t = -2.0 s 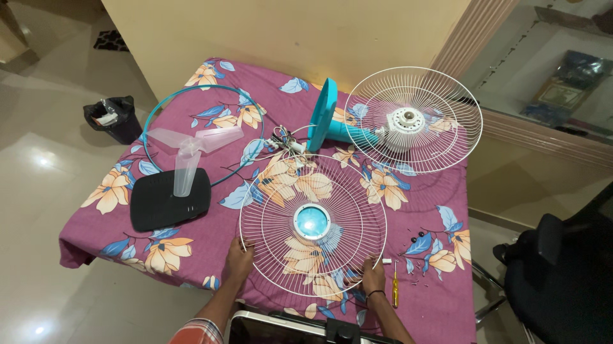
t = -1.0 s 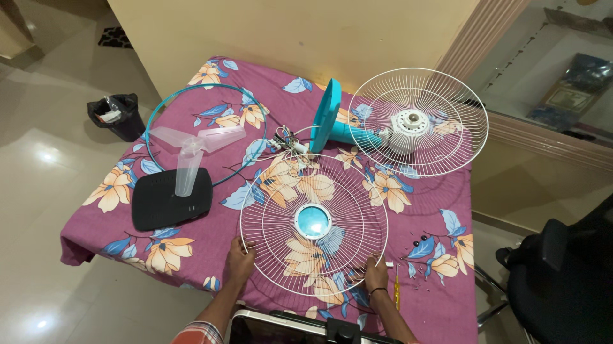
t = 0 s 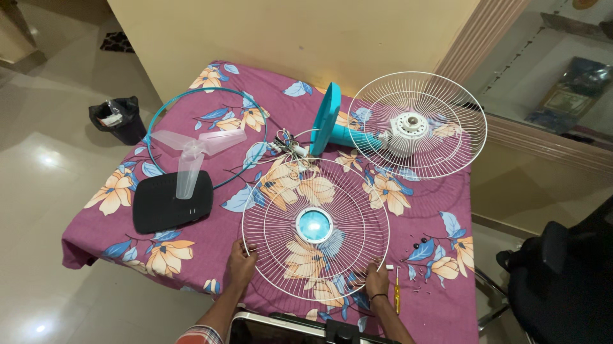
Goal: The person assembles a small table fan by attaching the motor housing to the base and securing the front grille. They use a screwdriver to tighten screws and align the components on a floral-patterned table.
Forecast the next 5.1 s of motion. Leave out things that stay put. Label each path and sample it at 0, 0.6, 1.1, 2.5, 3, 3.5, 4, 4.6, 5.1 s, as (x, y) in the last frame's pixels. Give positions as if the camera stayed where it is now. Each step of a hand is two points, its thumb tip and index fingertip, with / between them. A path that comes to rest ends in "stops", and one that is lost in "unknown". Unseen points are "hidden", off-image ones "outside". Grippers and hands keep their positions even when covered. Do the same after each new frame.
left hand: (254, 252)/(248, 240) (255, 254)/(248, 240) (255, 253)/(247, 239) (313, 237)/(311, 222) (311, 242)/(315, 226) (305, 238)/(312, 227) (304, 239)/(311, 228) (302, 238)/(311, 228) (301, 234)/(311, 225)
right hand: (371, 264)/(371, 258) (371, 262)/(371, 257) (372, 258)/(371, 253) (369, 259)/(374, 253) (366, 273)/(378, 266) (355, 285)/(364, 282) (360, 281)/(368, 274) (356, 283)/(365, 277) (347, 285)/(357, 282)

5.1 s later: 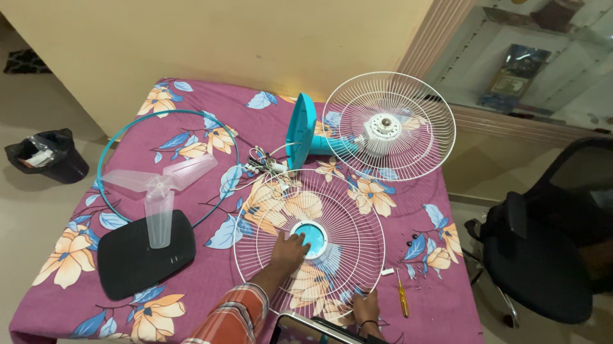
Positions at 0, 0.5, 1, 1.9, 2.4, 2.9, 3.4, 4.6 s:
small metal screw: hidden hidden hidden hidden hidden hidden (426, 282) (397, 227)
left hand: (301, 253)/(309, 242) (298, 256)/(307, 247) (296, 257)/(307, 246) (306, 249)/(310, 235) (390, 249)/(392, 238) (415, 264)/(411, 249) (408, 261)/(403, 248) (324, 249)/(320, 235)
right hand: (356, 294)/(364, 288) (365, 285)/(384, 271) (370, 280)/(387, 262) (382, 275)/(400, 259) (440, 291)/(435, 282) (447, 285)/(440, 279) (428, 284)/(427, 280) (398, 229)/(396, 224)

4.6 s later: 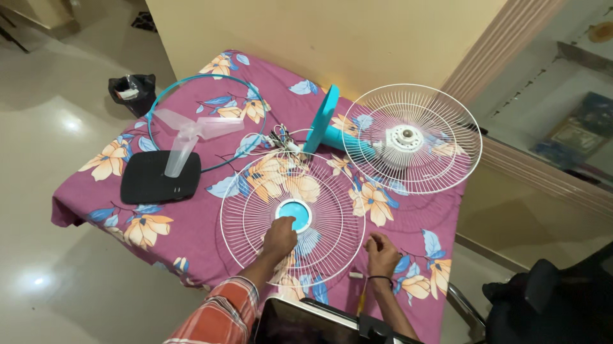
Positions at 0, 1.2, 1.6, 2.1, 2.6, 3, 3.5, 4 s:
small metal screw: (371, 236) (309, 228) (309, 227) (309, 227) (312, 231) (309, 227) stops
left hand: (292, 231)/(294, 218) (287, 241)/(300, 225) stops
right hand: (370, 238)/(371, 234) (311, 229)/(313, 224) (312, 230)/(310, 226) (308, 228)/(312, 229) (314, 231)/(316, 228) (311, 228)/(311, 227) stops

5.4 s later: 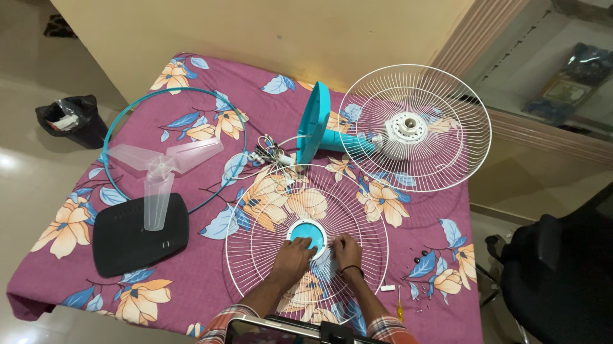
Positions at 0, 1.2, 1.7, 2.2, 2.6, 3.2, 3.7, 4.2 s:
left hand: (307, 267)/(316, 248) (306, 266)/(317, 252) (308, 265)/(318, 253) (304, 263)/(318, 252) (302, 261)/(316, 253) (312, 260)/(318, 245) (398, 274)/(403, 256) (401, 290)/(407, 273)
right hand: (335, 238)/(335, 242) (323, 249)/(325, 244) (321, 244)/(327, 245) (325, 246)/(324, 244) (325, 250)/(324, 244) (405, 258)/(402, 259) (461, 301)/(458, 302) (432, 286)/(427, 282)

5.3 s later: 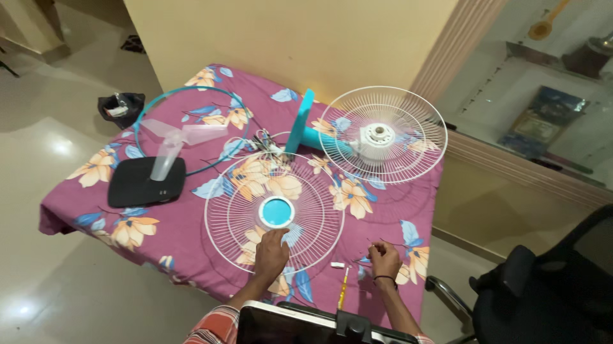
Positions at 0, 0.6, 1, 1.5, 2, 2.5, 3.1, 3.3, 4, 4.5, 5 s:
small metal screw: (371, 247) (296, 230) (282, 230) (284, 216) (268, 213) (264, 215) (262, 214) (262, 215) stops
left hand: (285, 243)/(287, 230) (226, 230)/(231, 213) (235, 227)/(241, 214) (241, 217)/(250, 204) (250, 214)/(261, 206) (250, 217)/(261, 208) (249, 218)/(262, 208) (247, 217)/(261, 209) stops
right hand: (372, 247)/(372, 245) (296, 229)/(298, 229) (282, 229)/(283, 228) (283, 218)/(284, 216) (268, 215)/(269, 213) (263, 219)/(264, 217) (264, 218)/(263, 217) (263, 217)/(261, 214) (268, 216)/(268, 213) (264, 220)/(266, 220) (267, 220)/(271, 220)

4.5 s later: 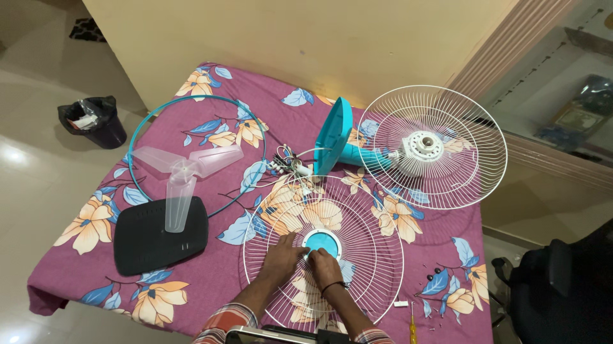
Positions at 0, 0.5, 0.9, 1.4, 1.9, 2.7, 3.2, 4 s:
left hand: (294, 257)/(309, 249) (294, 255)/(309, 250) (291, 260)/(307, 251) (293, 260)/(308, 250) (290, 261)/(306, 252) (290, 264)/(304, 249) (291, 264)/(302, 241) (319, 280)/(322, 255)
right hand: (311, 258)/(312, 257) (314, 259)/(319, 257) (309, 258)/(306, 253) (307, 265)/(308, 251) (312, 264)/(308, 262) (309, 265)/(306, 254) (381, 265)/(380, 264) (428, 300)/(426, 299)

